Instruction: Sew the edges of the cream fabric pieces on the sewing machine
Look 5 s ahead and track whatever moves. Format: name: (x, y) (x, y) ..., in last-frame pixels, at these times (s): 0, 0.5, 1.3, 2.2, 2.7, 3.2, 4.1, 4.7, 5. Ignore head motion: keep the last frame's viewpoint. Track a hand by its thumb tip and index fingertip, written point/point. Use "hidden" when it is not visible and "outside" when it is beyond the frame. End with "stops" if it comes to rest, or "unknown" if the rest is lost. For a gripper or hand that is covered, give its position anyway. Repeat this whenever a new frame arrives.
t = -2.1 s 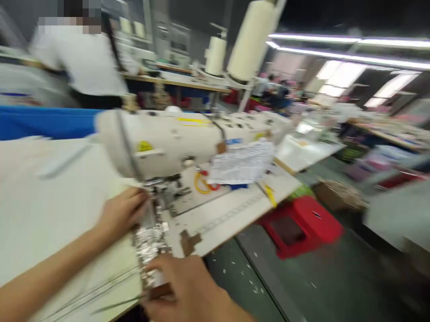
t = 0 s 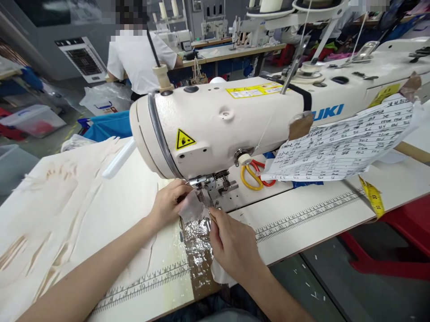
wooden-handled awl: (210, 215) (208, 210) (209, 212) hidden hidden (249, 281) (224, 260) (211, 238) (208, 232)
cream fabric piece: (199, 217) (200, 215) (200, 217) (228, 268) (230, 272) (226, 283) (212, 280) (204, 266) (203, 263)
left hand: (194, 191)/(193, 195) (194, 193)/(195, 193) (195, 191)/(191, 197) (192, 205)/(203, 202) (193, 223)/(203, 206) (188, 209)/(203, 198) (188, 205)/(203, 200) (189, 208)/(201, 197) (193, 212)/(203, 205)

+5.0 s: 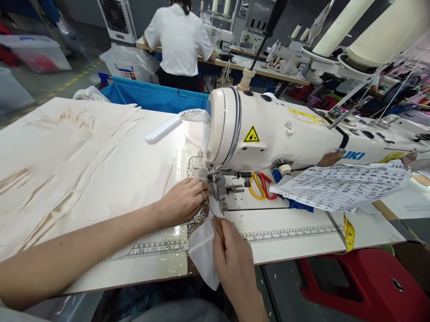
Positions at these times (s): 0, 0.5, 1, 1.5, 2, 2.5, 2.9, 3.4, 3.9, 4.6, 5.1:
wooden-handled awl: (215, 220) (210, 226) (217, 220) (218, 205) (218, 203) (219, 205) (217, 203) (217, 203) (218, 228) (228, 257) (227, 245)
cream fabric piece: (204, 245) (198, 234) (203, 228) (203, 215) (203, 213) (204, 213) (202, 212) (203, 212) (202, 231) (210, 247) (213, 244)
left hand: (201, 199)/(210, 195) (200, 197)/(212, 189) (204, 181)/(206, 186) (207, 181)/(206, 187) (208, 182)/(206, 187) (205, 182)/(206, 186) (201, 185)/(207, 183) (207, 182)/(205, 184) (201, 190)/(211, 194) (203, 207)/(213, 193) (207, 216)/(214, 198)
right hand: (223, 231)/(212, 222) (213, 234)/(202, 222) (220, 232)/(214, 216) (225, 214)/(217, 203) (226, 212)/(218, 201) (224, 215)/(218, 202) (220, 213)/(217, 201) (222, 213)/(217, 201) (224, 240)/(219, 225) (236, 269)/(225, 248) (237, 256)/(224, 238)

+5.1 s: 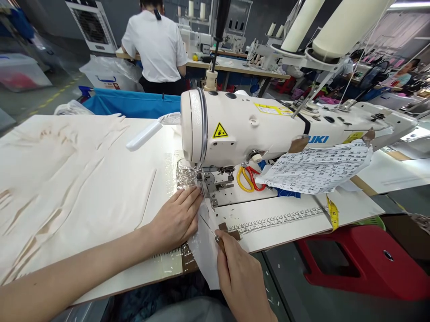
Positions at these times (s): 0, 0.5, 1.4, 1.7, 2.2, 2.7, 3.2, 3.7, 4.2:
wooden-handled awl: (218, 239) (211, 230) (206, 218) (213, 223) (232, 223) (232, 223) (226, 220) (202, 222) (197, 210)
cream fabric piece: (205, 240) (203, 230) (195, 217) (200, 217) (192, 192) (186, 182) (185, 175) (184, 168) (185, 165)
left hand: (198, 214)/(205, 197) (199, 217)/(206, 200) (193, 200)/(200, 189) (198, 210)/(203, 194) (197, 214)/(203, 197) (200, 216)/(204, 199) (200, 212)/(204, 195) (196, 202)/(199, 189) (194, 199)/(199, 186)
right hand: (227, 247)/(215, 233) (221, 237)/(209, 225) (213, 225)/(204, 216) (218, 230)/(210, 219) (227, 229)/(222, 220) (228, 229)/(224, 221) (226, 231)/(223, 213) (200, 217)/(194, 210) (200, 213)/(196, 204)

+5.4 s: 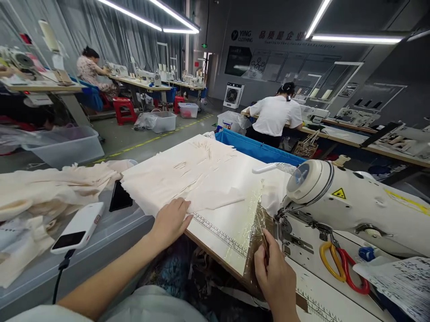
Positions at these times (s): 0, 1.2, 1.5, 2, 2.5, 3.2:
wooden-handled awl: (263, 240) (219, 190) (219, 182) (270, 205) (307, 288) outside
cream fabric piece: (198, 192) (207, 183) (199, 191) (223, 206) (258, 276) (310, 318)
left hand: (191, 215)/(192, 210) (213, 159)/(214, 155) (205, 174)/(209, 164) (209, 178)/(216, 173) (227, 170)/(231, 167) (299, 258)/(319, 268)
right hand: (261, 247)/(261, 232) (208, 193)/(204, 187) (209, 182)/(207, 180) (264, 207)/(257, 210) (296, 283)/(292, 253) outside/(336, 305)

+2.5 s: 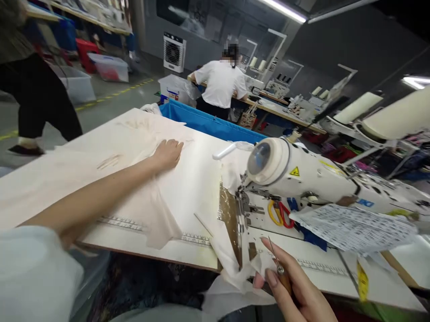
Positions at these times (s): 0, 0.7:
wooden-handled awl: (280, 270) outside
cream fabric piece: (239, 277) (290, 306)
left hand: (184, 157)/(188, 152) (272, 246)/(287, 246)
right hand: (272, 270)/(263, 238) outside/(306, 281)

